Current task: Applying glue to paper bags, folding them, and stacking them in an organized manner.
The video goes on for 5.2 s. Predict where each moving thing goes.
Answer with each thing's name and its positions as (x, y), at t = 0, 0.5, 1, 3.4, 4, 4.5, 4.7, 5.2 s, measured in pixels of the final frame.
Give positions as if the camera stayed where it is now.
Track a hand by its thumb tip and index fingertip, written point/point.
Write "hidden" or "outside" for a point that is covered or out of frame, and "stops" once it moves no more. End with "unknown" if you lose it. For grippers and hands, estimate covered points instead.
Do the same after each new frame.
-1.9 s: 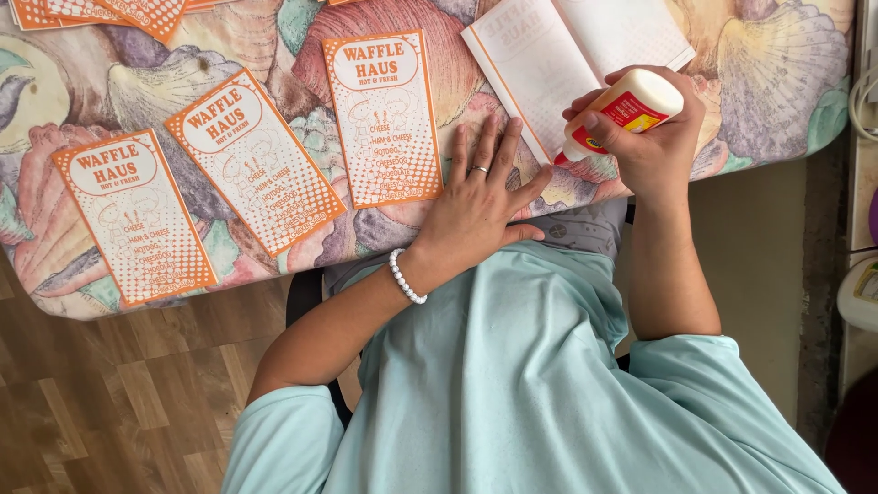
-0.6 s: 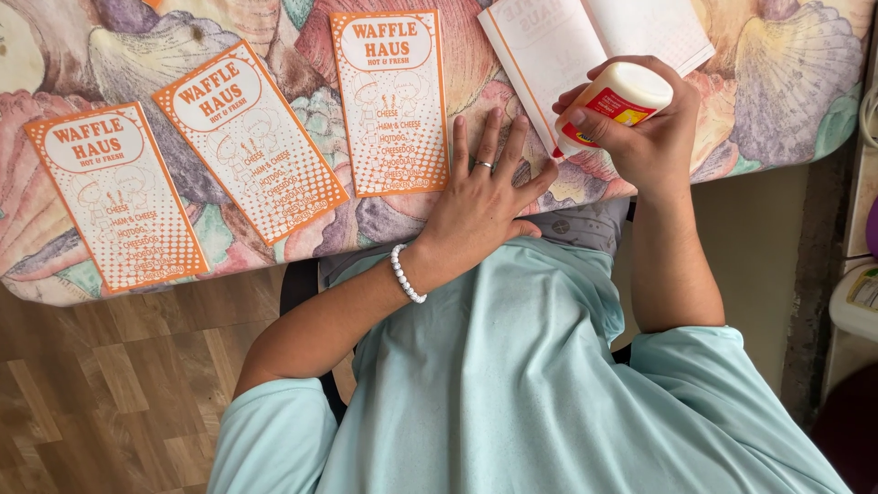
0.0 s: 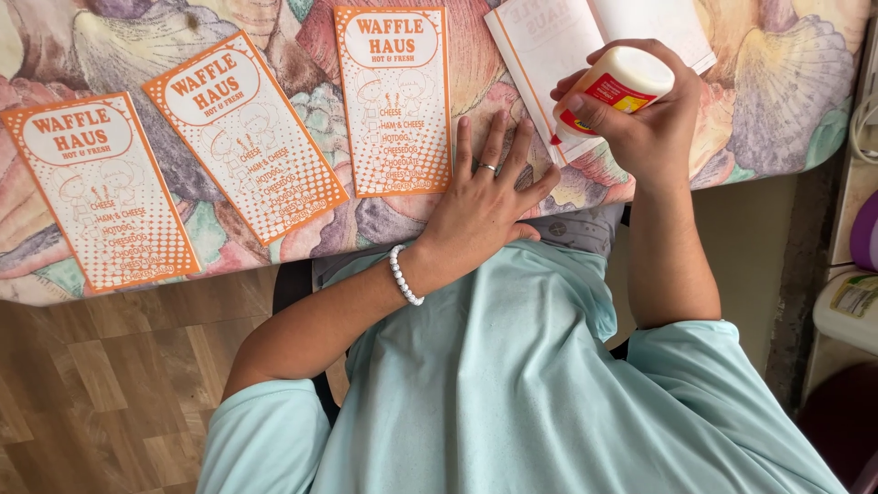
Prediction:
white glue bottle with red nozzle: (613, 92) (598, 67) (581, 46) hidden outside outside outside outside
orange and white Waffle Haus paper bag: (597, 36) (591, 25) (578, 26) (585, 58) (619, 20) (614, 31) stops
left hand: (534, 238)/(554, 167) (534, 239)/(552, 166) (535, 241)/(551, 166) (534, 233)/(552, 171) (561, 216)/(562, 145) (558, 208)/(560, 146) (554, 209)/(554, 145) (553, 206)/(549, 155)
right hand: (563, 96)/(593, 68) (550, 74)/(584, 44) (536, 54)/(568, 24) unknown

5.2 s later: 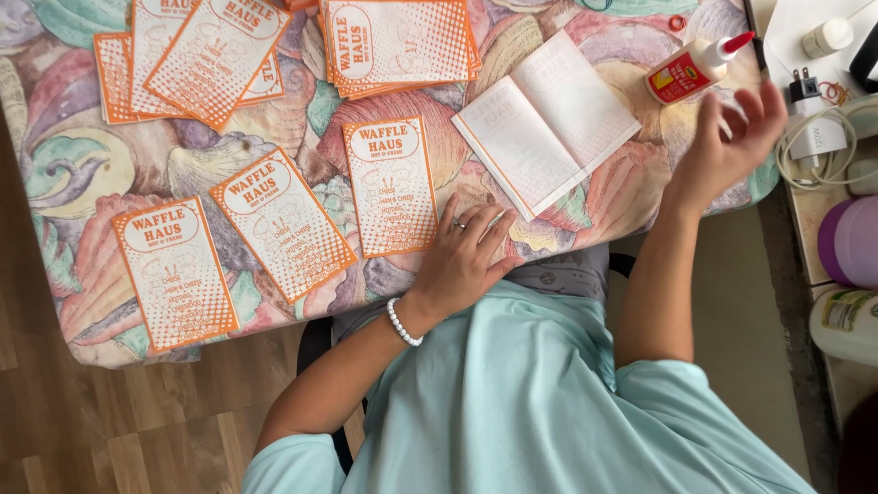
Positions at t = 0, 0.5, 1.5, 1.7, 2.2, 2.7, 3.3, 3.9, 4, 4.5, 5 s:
orange and white Waffle Haus paper bag: (545, 123) (545, 123) (530, 120) (513, 143) stops
left hand: (525, 258)/(515, 216) (530, 276)/(514, 205) (527, 274)/(513, 204) (526, 268)/(510, 206) (531, 266)/(527, 206) (533, 267)/(527, 208) (530, 270)/(532, 213) (531, 267)/(532, 212) (531, 266)/(532, 212) (530, 274)/(532, 214) (530, 273)/(532, 213)
right hand: (705, 98)/(758, 85) (649, 152)/(668, 142) (639, 128)/(596, 142) (567, 176)/(566, 170) (543, 191)/(557, 164) (540, 194)/(553, 166) (551, 191)/(550, 181) (595, 189)/(565, 185) (600, 179)/(570, 177) (612, 167)/(579, 168) (609, 166)/(582, 165)

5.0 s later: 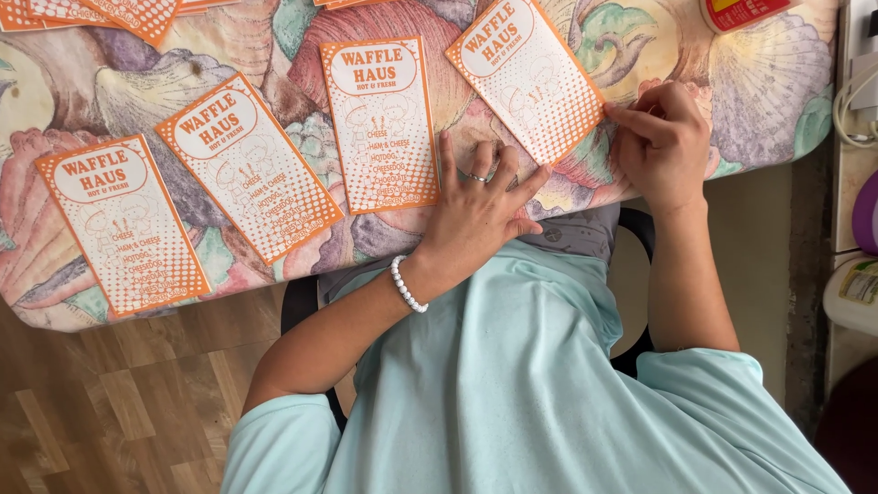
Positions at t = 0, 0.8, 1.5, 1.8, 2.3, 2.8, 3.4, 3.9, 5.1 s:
orange and white Waffle Haus paper bag: (527, 81) (528, 78) (645, 77) (561, 158) (523, 183) (524, 180) (523, 183) (546, 192) (557, 169)
left hand: (538, 234)/(546, 166) (534, 235)/(543, 167) (516, 141)/(514, 133) (491, 167)/(489, 170) (512, 183)/(504, 180) (506, 186)/(501, 175) (519, 191)/(515, 175) (485, 166)/(480, 170) (480, 157)/(475, 154)
right hand: (639, 110)/(608, 107) (570, 103)/(588, 106) (614, 140)/(645, 108) (567, 201)/(640, 136) (535, 179)/(543, 167) (543, 175)/(551, 176) (534, 181)/(543, 177) (615, 164)/(620, 160) (646, 152)/(665, 139)

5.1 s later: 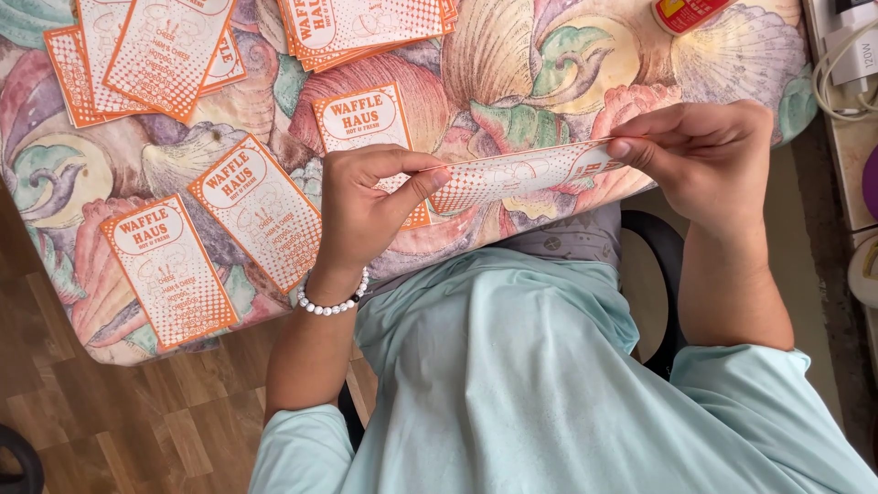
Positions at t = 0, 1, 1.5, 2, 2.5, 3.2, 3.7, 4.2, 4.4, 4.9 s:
orange and white Waffle Haus paper bag: (521, 173) (513, 142) (518, 138) (520, 138) (522, 137) (521, 136) (519, 140) (524, 138) (531, 146) (521, 148)
left hand: (446, 170)/(442, 168) (464, 148)/(474, 124) (467, 165)/(482, 129) (478, 183)/(479, 129) (467, 174)/(481, 128) (468, 163)/(477, 129) (471, 162)/(477, 128) (477, 168)/(485, 139) (494, 177)/(487, 131) (524, 227)/(521, 193)
right hand: (606, 148)/(621, 133) (521, 115)/(518, 84) (523, 129)/(514, 97) (555, 122)/(548, 89) (498, 142)/(480, 108) (574, 112)/(559, 81) (542, 126)/(522, 84) (624, 121)/(628, 80) (591, 142)/(622, 108) (574, 156)/(593, 158)

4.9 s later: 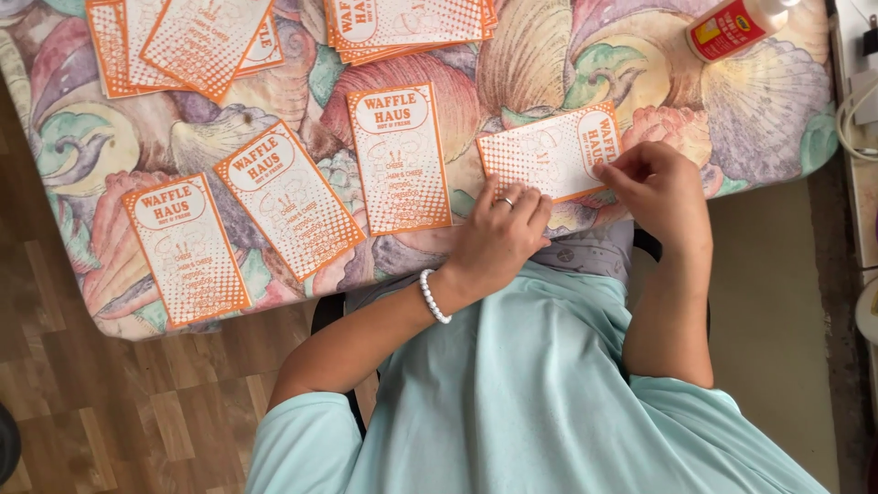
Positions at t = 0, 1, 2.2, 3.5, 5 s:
orange and white Waffle Haus paper bag: (550, 156) (548, 141) outside (404, 13) (404, 13)
orange and white Waffle Haus paper bag: (401, 159) (401, 159) (404, 162) (480, 140) (563, 98)
left hand: (543, 235)/(545, 201) (519, 193)/(527, 185) (418, 149)/(396, 92) (454, 116)/(437, 93) (524, 204)/(535, 183)
right hand: (599, 170)/(616, 174) (596, 151)/(603, 156) outside (536, 136)/(533, 126) (658, 99)/(658, 91)

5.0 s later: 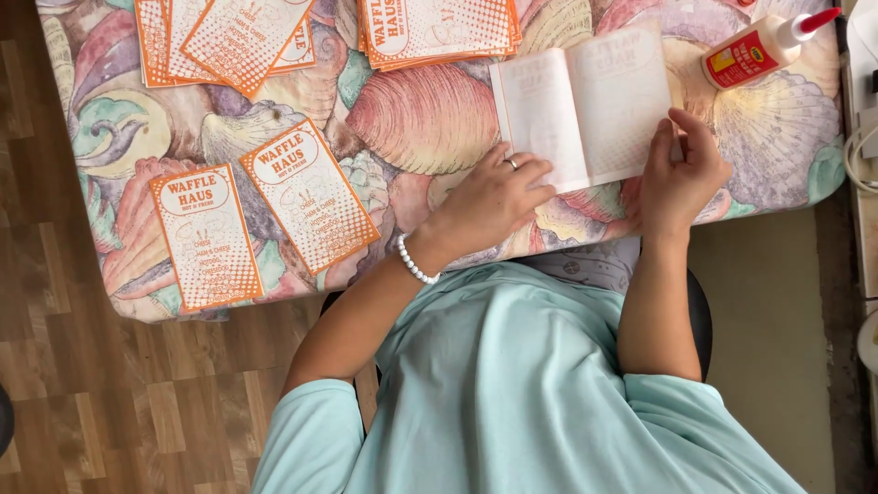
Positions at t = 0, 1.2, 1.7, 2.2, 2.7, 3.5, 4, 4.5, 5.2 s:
white glue bottle with red nozzle: (752, 52) (619, 121) (610, 128) (592, 150) (573, 174) (555, 186) (577, 201) (565, 187) (550, 193)
left hand: (535, 215)/(547, 196) (523, 206)/(515, 206) (503, 209)/(506, 201) stops
right hand: (670, 123)/(670, 116) (617, 128)/(608, 117) (612, 133)/(616, 127) unknown

